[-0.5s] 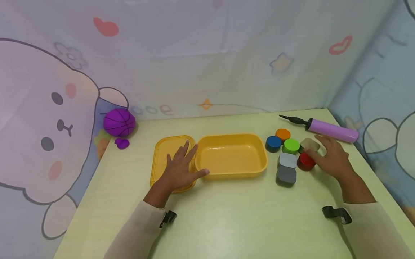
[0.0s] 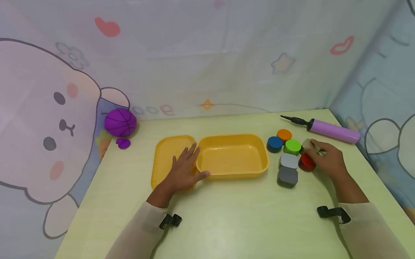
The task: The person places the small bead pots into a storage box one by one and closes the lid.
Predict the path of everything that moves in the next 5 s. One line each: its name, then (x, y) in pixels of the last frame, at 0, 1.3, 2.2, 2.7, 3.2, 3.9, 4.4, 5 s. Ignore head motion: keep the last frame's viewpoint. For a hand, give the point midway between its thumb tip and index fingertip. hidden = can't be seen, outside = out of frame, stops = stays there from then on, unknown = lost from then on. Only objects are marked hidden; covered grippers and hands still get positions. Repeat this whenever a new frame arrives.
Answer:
tan square bead pot: (309, 146) (313, 139) (274, 133) (246, 136) (226, 143) (213, 151) (212, 153) (208, 153)
right hand: (302, 142) (307, 136) (273, 132) (245, 136) (225, 141) (211, 148) stops

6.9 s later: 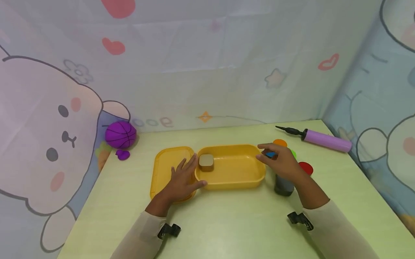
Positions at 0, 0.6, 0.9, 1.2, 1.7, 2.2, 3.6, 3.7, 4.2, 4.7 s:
light gray square bead pot: (284, 169) (284, 169) (284, 169) (284, 169) (284, 170) (285, 169) (285, 167) (285, 166) (284, 156) (269, 152)
right hand: (253, 151) (271, 156) (278, 158) (284, 160) (284, 166) (284, 169) (283, 168) (285, 166) (283, 159) (270, 154)

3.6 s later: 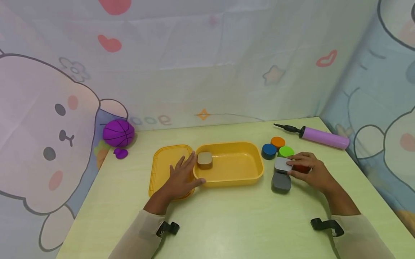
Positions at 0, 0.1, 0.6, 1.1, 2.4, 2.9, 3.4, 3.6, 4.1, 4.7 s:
light gray square bead pot: (283, 165) (283, 163) (281, 154) (267, 150) (221, 166) (214, 170) (212, 171) (210, 171) (205, 171) (204, 172)
right hand: (281, 165) (282, 163) (281, 156) (268, 152) (222, 165) (215, 169) (214, 169) (212, 170) (209, 170) (216, 163)

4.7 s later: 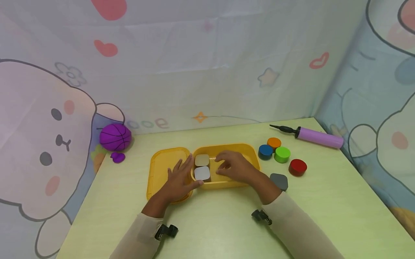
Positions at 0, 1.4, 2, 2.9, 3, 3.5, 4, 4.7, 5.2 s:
dark gray square bead pot: (279, 181) (279, 181) (279, 181) (278, 183) (278, 183) (277, 182) (277, 174) (270, 161) (252, 151)
right hand: (214, 165) (261, 167) (273, 173) (270, 180) (271, 179) (271, 179) (272, 172) (267, 159) (251, 151)

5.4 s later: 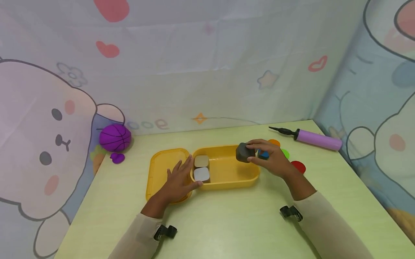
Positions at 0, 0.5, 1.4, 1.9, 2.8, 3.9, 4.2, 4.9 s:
dark gray square bead pot: (244, 153) (232, 155) (222, 161) (219, 162) stops
right hand: (244, 152) (231, 155) (220, 160) (217, 161) (214, 160) (241, 150) (252, 149) (276, 152)

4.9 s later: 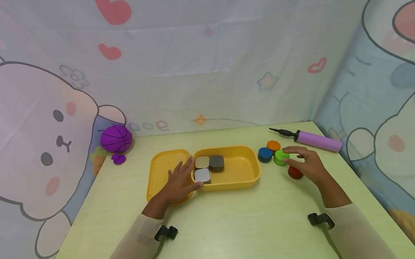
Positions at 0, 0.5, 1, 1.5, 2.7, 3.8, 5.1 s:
red round bead pot: (295, 172) (295, 172) (297, 170) (297, 170) (296, 162) (263, 152) (232, 161)
right hand: (276, 153) (287, 160) (289, 166) (289, 167) (289, 158) (258, 149) (229, 159)

